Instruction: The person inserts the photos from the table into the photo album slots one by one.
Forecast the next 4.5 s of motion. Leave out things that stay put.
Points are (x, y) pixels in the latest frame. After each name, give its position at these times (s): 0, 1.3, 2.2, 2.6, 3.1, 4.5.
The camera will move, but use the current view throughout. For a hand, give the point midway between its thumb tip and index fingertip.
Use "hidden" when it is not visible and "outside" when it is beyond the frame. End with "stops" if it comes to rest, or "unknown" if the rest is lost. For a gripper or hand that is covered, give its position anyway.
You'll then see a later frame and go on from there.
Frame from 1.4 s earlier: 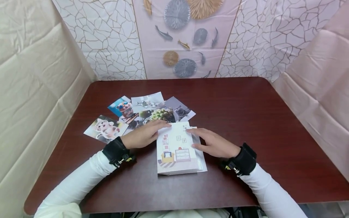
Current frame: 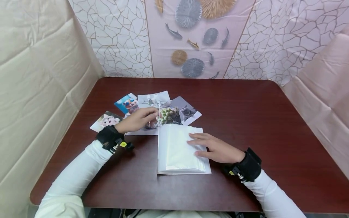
left hand: (163, 118) (154, 126) (157, 120) (152, 102) (148, 101) (145, 99)
right hand: (195, 148) (201, 143) stops

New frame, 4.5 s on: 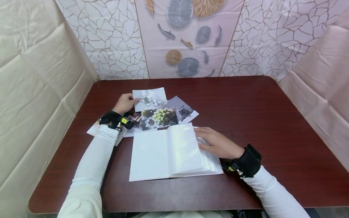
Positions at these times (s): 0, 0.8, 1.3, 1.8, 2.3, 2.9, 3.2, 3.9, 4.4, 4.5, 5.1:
pale gray still-life photo: (150, 99) (152, 96) (157, 98) (162, 101) (164, 102) (165, 104) (165, 104) (165, 104) (165, 105) (166, 105) (163, 109)
left hand: (141, 101) (141, 95) (146, 96) (151, 98) (152, 98) stops
right hand: (197, 141) (196, 131) (187, 125) (185, 126) (185, 125) (186, 125) (185, 125) (184, 126) (185, 127) (185, 127) (189, 129)

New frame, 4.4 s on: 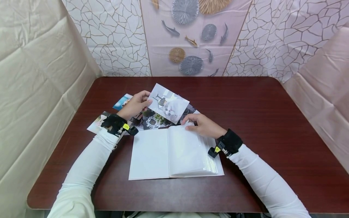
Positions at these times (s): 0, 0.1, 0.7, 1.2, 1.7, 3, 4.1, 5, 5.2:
pale gray still-life photo: (168, 104) (168, 104) (166, 107) (166, 110) (172, 111) (174, 108) (179, 106) stops
left hand: (156, 99) (157, 99) (156, 99) (159, 100) (164, 104) (167, 102) (171, 106) (172, 108) (172, 109)
right hand: (187, 127) (188, 127) (191, 129) (190, 127) (191, 126) (191, 122) (189, 118) stops

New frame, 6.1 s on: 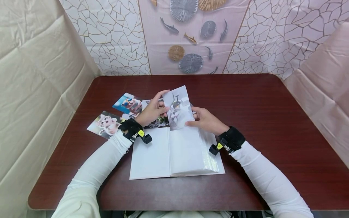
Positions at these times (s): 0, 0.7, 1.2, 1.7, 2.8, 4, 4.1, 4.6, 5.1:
pale gray still-life photo: (178, 108) (179, 115) (180, 116) (181, 120) (182, 128) (183, 136) (183, 137) (183, 139) (183, 142)
left hand: (173, 99) (173, 103) (172, 104) (174, 107) (176, 111) (177, 118) (177, 119) (177, 121) (178, 122)

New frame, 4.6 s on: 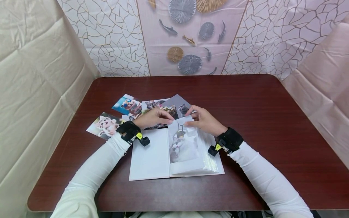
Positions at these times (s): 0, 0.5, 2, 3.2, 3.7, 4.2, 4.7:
pale gray still-life photo: (183, 139) (183, 142) (184, 146) (179, 143) (173, 145) hidden hidden
left hand: (177, 121) (177, 123) (180, 123) (178, 123) (175, 119) (170, 118) (161, 124)
right hand: (189, 121) (189, 122) (187, 124) (184, 115) (184, 122) (185, 125) (185, 125)

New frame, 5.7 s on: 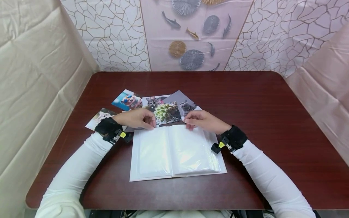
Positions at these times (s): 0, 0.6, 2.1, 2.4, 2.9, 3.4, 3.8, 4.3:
pink and white figurine photo: (103, 121) (103, 121) (114, 125) (120, 119) (140, 119) (157, 129) (159, 132) (166, 130)
left hand: (158, 127) (135, 105) (117, 113) (122, 106) (141, 106) (156, 114) (160, 116) (162, 113)

